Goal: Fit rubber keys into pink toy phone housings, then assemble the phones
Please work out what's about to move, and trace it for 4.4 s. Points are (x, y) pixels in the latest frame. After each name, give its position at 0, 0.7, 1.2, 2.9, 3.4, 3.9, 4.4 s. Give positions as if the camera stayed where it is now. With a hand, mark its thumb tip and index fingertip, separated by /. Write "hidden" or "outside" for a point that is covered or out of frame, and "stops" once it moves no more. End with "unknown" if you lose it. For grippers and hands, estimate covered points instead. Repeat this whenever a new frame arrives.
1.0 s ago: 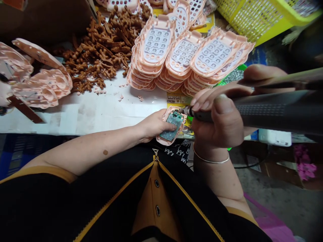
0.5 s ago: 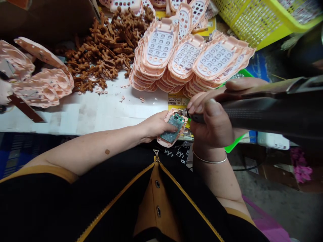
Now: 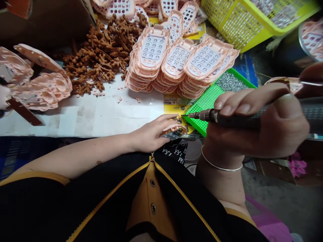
pink phone back housing with circuit board: (174, 128) (177, 132) (177, 134) (166, 135) (166, 134) (166, 134) (171, 122)
electric screwdriver: (255, 118) hidden hidden (244, 130) (242, 123) hidden (307, 99)
left hand: (169, 139)/(182, 126) (165, 140)/(186, 129) (163, 142)/(184, 131) (174, 139)/(176, 131) (173, 139)/(175, 131) (173, 136)/(176, 129) (178, 124)/(180, 113)
right hand: (272, 107)/(245, 117) (287, 125)/(264, 131) (262, 130)/(251, 140) (203, 119)/(202, 123) (196, 117)/(190, 112) (228, 115)/(223, 119) (257, 93)/(281, 84)

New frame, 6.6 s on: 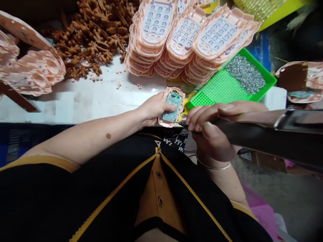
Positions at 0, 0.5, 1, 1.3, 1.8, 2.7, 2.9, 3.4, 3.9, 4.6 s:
pink phone back housing with circuit board: (172, 107) (171, 108) (109, 107) (70, 110) (61, 107) (90, 118) (93, 123) (96, 123) (93, 125) (96, 125)
electric screwdriver: (255, 134) (261, 135) (240, 120) (229, 113) stops
brown plastic antler piece: hidden hidden hidden hidden (95, 79) (122, 92) (115, 100) (115, 101) (109, 103) (111, 105)
left hand: (179, 111)/(182, 99) (177, 112)/(179, 102) (111, 110)/(120, 95) (71, 111)/(82, 95) (61, 107)/(71, 94) (94, 119)/(104, 105) (98, 125)/(108, 112) (101, 127)/(111, 114) (95, 128)/(109, 115) (97, 130)/(111, 118)
right hand: (202, 128)/(202, 130) (245, 132)/(232, 135) (138, 127)/(132, 111) (92, 74)/(104, 80) (92, 82)/(105, 79) (116, 90)/(121, 87) (109, 100)/(113, 101) (112, 105)/(116, 107) (108, 110)/(110, 104) (105, 104)/(110, 94)

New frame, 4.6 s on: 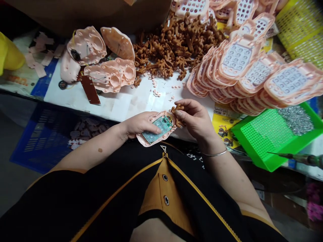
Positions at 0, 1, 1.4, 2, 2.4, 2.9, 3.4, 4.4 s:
pink phone back housing with circuit board: (157, 129) (157, 128) (157, 129) (157, 130) (157, 131) (156, 127) (158, 118) (156, 122)
brown plastic antler piece: (178, 115) (175, 113) (176, 115) (176, 117) (175, 118) (175, 113) (170, 98) (175, 94)
pink phone front housing with keypad: (237, 61) (237, 61) (237, 61) (237, 61) (237, 61) (237, 61) (237, 61) (177, 118)
left hand: (163, 135)/(168, 125) (163, 134)/(168, 126) (164, 135)/(169, 126) (164, 136)/(168, 127) (164, 137)/(170, 128) (163, 131)/(168, 123) (164, 121)/(169, 111) (164, 124)/(169, 115)
right hand: (175, 113)/(176, 105) (172, 115)/(174, 107) (169, 116)/(174, 111) (170, 118)/(174, 116) (170, 113)/(173, 110) (172, 117)/(175, 117) (226, 95)/(224, 90) (181, 140)/(180, 138)

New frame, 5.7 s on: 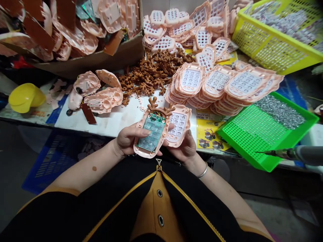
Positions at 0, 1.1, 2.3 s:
pink phone back housing with circuit board: (151, 133) (158, 117) (159, 127)
brown plastic antler piece: (160, 108) (167, 101) (152, 113)
pink phone front housing with keypad: (177, 126) (161, 119) (164, 130)
left hand: (149, 134)/(165, 121) (171, 123)/(156, 104) (163, 128)/(158, 117)
right hand: (185, 129)/(168, 124) (156, 134)/(157, 118) (163, 139)/(164, 119)

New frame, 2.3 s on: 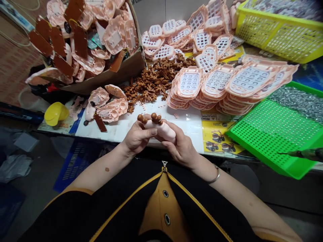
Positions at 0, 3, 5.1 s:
pink phone back housing with circuit board: (157, 131) (215, 146) (212, 145)
electric screwdriver: (310, 155) hidden outside
brown plastic antler piece: (150, 119) (223, 125) (218, 125)
left hand: (158, 132)/(156, 122) (231, 146)/(229, 140) (222, 146)/(225, 138)
right hand: (163, 143)/(162, 124) outside (261, 140)/(271, 125)

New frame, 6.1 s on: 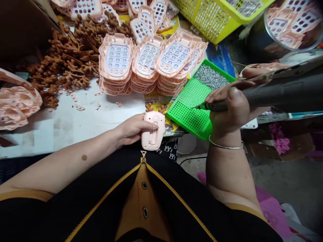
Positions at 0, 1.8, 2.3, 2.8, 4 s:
pink phone back housing with circuit board: (153, 131) (147, 140) (150, 123) stops
electric screwdriver: hidden hidden (265, 90) (221, 157) (266, 98)
brown plastic antler piece: (155, 109) (153, 115) (148, 101) stops
left hand: (160, 129)/(163, 122) (154, 138)/(159, 133) (154, 119)/(156, 112) stops

